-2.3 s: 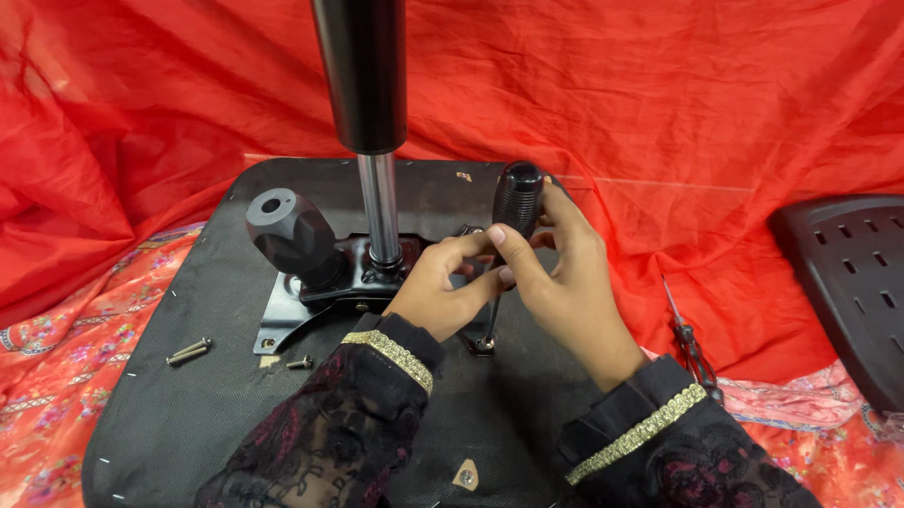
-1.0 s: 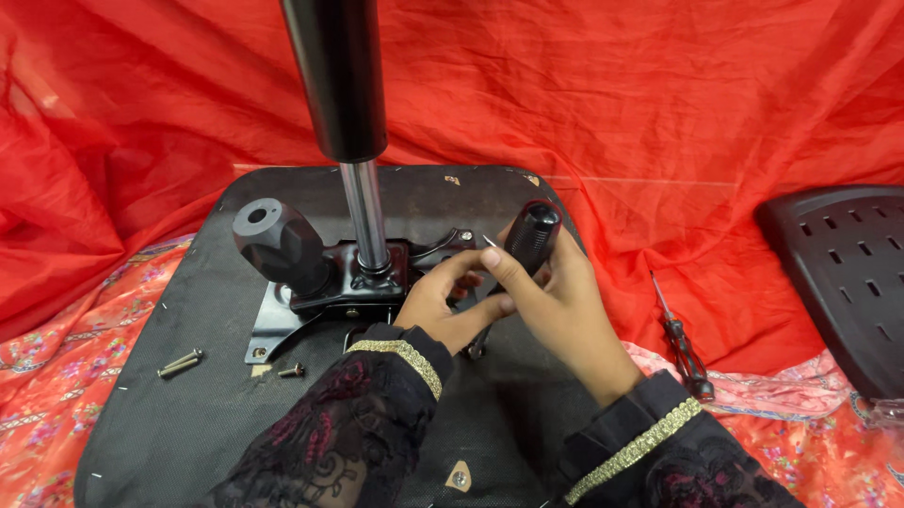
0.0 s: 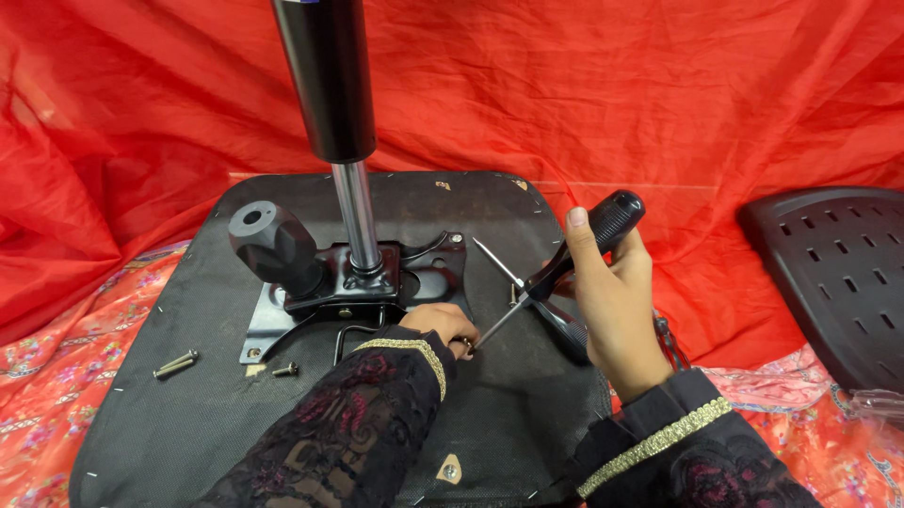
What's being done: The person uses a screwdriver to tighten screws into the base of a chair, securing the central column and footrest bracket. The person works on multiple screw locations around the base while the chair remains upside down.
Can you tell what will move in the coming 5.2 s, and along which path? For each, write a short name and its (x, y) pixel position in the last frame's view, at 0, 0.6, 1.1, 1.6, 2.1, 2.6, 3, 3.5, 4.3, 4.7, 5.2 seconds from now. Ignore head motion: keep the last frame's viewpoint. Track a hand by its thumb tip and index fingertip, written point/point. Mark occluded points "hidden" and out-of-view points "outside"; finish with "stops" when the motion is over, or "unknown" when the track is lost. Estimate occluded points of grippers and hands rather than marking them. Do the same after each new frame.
large screwdriver with black ribbed handle: (561, 264) (565, 268) (565, 272) (574, 265) (583, 210) (538, 164) (512, 177) (500, 172) (485, 168) (484, 166) (480, 158)
left hand: (467, 350)/(477, 340) (416, 334)/(407, 315) (319, 383)/(309, 368) (322, 328)/(319, 316) (467, 281)/(466, 262) (457, 275)/(446, 233) (458, 264)/(454, 231) (456, 264)/(455, 233) (472, 188)/(482, 154) (465, 214)/(470, 190) (460, 236)/(455, 231)
right hand: (577, 213)/(575, 235) (591, 217)/(585, 239) (595, 218)/(586, 240) (567, 237)/(599, 231) (588, 200)/(624, 174) (523, 173)/(541, 151) (502, 185)/(515, 162) (489, 183)/(504, 158) (471, 182)/(492, 154) (473, 173)/(488, 146) (466, 163)/(482, 135)

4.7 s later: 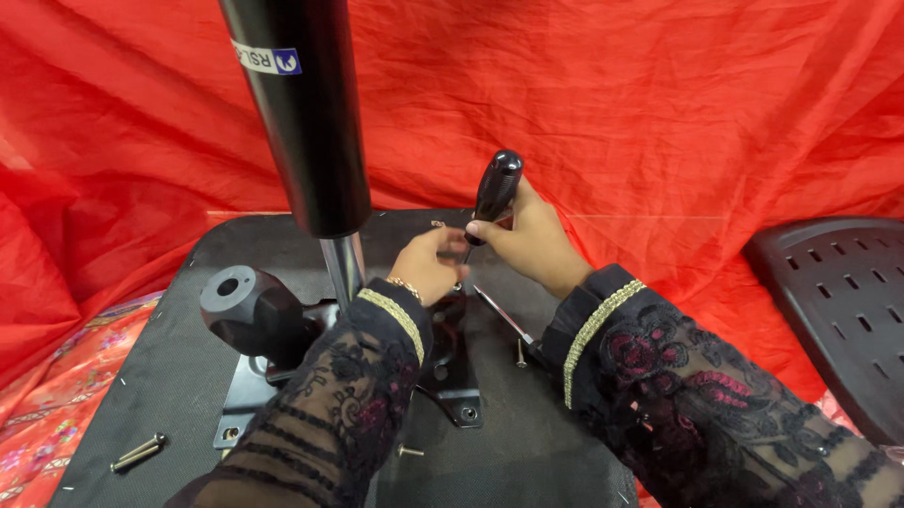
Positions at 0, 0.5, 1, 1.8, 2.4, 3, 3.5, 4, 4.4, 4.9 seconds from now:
large screwdriver with black ribbed handle: (484, 219) (481, 210) (476, 206) (471, 209) (457, 205) (469, 202) (468, 202) (476, 201) (478, 206) (478, 209)
left hand: (464, 268)/(468, 241) (458, 290)/(452, 284) (463, 286)/(448, 277) (459, 288)/(450, 276) (461, 287)/(449, 275) (464, 286)/(447, 274) (467, 287)/(449, 275) (468, 284)/(448, 277) (461, 286)/(453, 280) (460, 286)/(455, 283)
right hand: (474, 227)/(488, 198) (466, 217)/(481, 186) (463, 210)/(479, 182) (450, 217)/(464, 194) (447, 212)/(459, 184) (459, 204)/(474, 167) (458, 204)/(467, 175) (464, 201)/(474, 170) (465, 211)/(487, 172) (462, 211)/(479, 183)

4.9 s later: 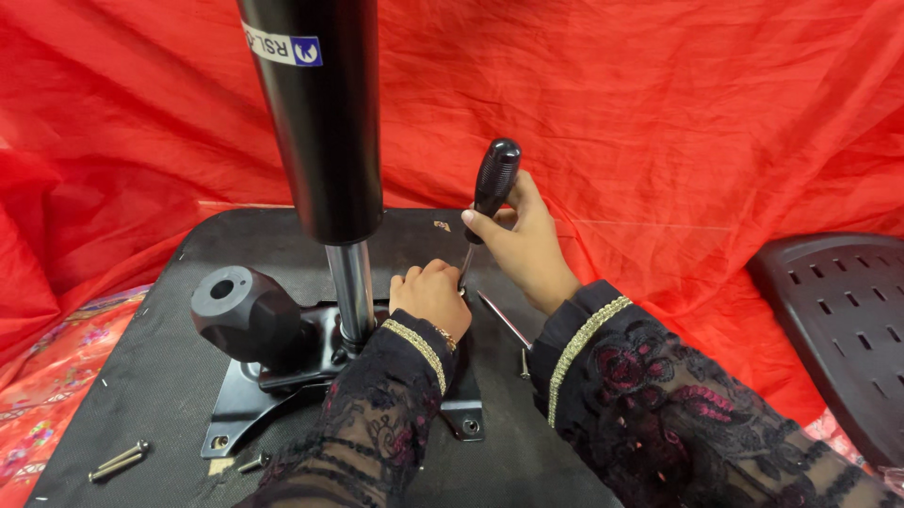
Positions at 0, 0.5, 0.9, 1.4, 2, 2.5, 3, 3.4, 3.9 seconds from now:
left hand: (458, 292)/(453, 288) (465, 293)/(451, 281) (466, 289)/(450, 282) (462, 289)/(452, 282) (453, 289)/(451, 282) (450, 259)/(452, 240) (499, 185)/(473, 142) (491, 193)/(482, 133) (494, 201)/(495, 139)
right hand: (466, 214)/(484, 185) (469, 210)/(486, 179) (461, 212)/(484, 193) (474, 214)/(484, 185) (472, 219)/(486, 198) (461, 216)/(475, 184) (459, 219)/(466, 188) (469, 215)/(477, 183) (477, 219)/(475, 183)

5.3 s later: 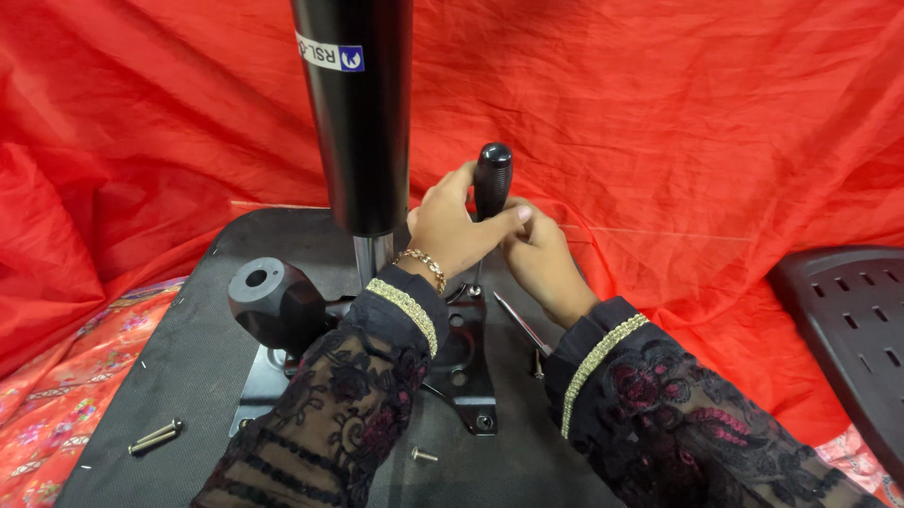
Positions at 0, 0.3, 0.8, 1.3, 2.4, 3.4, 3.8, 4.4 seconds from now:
large screwdriver with black ribbed handle: (487, 212) (504, 215) (501, 214) (501, 217) (488, 217) (493, 222) (501, 215) (504, 219)
left hand: (527, 215)/(495, 180) (523, 230)/(496, 194) (516, 227)/(490, 192) (513, 233)/(490, 199) (519, 221)/(480, 193) (524, 224)/(491, 193) (521, 220)/(502, 180) (525, 231)/(499, 189)
right hand: (496, 229)/(485, 204) (490, 233)/(495, 205) (480, 251)/(490, 224) (485, 241)/(490, 213) (501, 234)/(496, 219) (491, 243)/(494, 219) (485, 236)/(494, 214) (492, 236)/(489, 218)

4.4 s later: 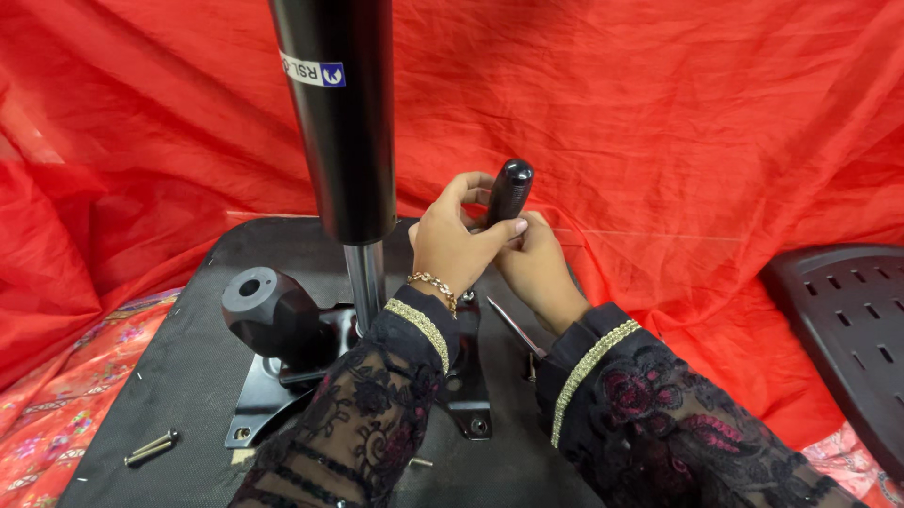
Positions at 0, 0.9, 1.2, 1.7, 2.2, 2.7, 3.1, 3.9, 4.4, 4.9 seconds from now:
large screwdriver with black ribbed handle: (497, 222) (486, 215) (487, 219) (500, 224) (511, 214) (511, 212) (518, 219) (537, 221) (567, 229) (595, 278)
short silver screw: (468, 295) (467, 294) (469, 293) (469, 292) (472, 282) (469, 286) (470, 288) (470, 292) (468, 293) (470, 332)
left hand: (518, 233)/(492, 192) (503, 223)/(476, 193) (510, 223)/(488, 178) (495, 205)/(496, 183) (464, 290)/(473, 279) (471, 291)/(472, 283) (467, 296)/(472, 278) (478, 296)/(466, 292) (476, 299)/(467, 291) (473, 343)/(465, 336)
right hand: (486, 238)/(483, 220) (486, 233)/(492, 211) (500, 241)/(487, 214) (490, 239)/(497, 217) (495, 221)/(514, 203) (498, 217)/(516, 194) (502, 227)/(515, 208) (529, 222)/(542, 197) (563, 217)/(582, 202) (592, 268)/(603, 259)

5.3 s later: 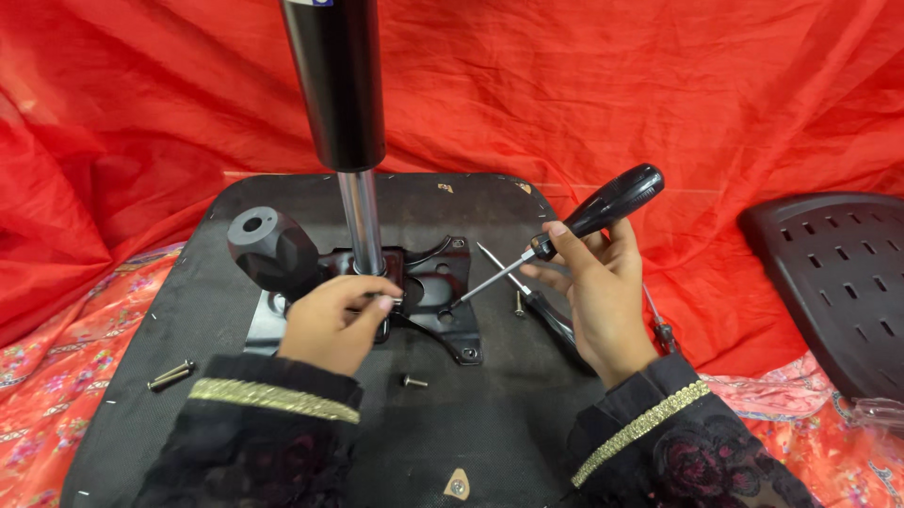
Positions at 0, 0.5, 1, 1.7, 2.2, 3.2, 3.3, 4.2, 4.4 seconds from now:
large screwdriver with black ribbed handle: (558, 237) (546, 251) (544, 253) (429, 235) (355, 211) (313, 178) (317, 183) (335, 183) (335, 187)
short silver screw: (391, 301) hidden hidden hidden (330, 385) stops
left hand: (386, 301)/(389, 290) (270, 375)/(273, 363) (299, 382)/(284, 366) (329, 394)/(311, 356) (278, 309)/(275, 284) (333, 298)/(346, 246) (330, 298)/(343, 244) (336, 270)/(350, 247) (332, 267)/(350, 250)
right hand: (560, 228)/(571, 215) (538, 248)/(554, 221) (531, 252)/(555, 221) (418, 225)/(446, 202) (335, 204)/(370, 171) (298, 181)/(328, 155) (303, 191)/(330, 166) (316, 189)/(349, 167) (318, 193)/(347, 173)

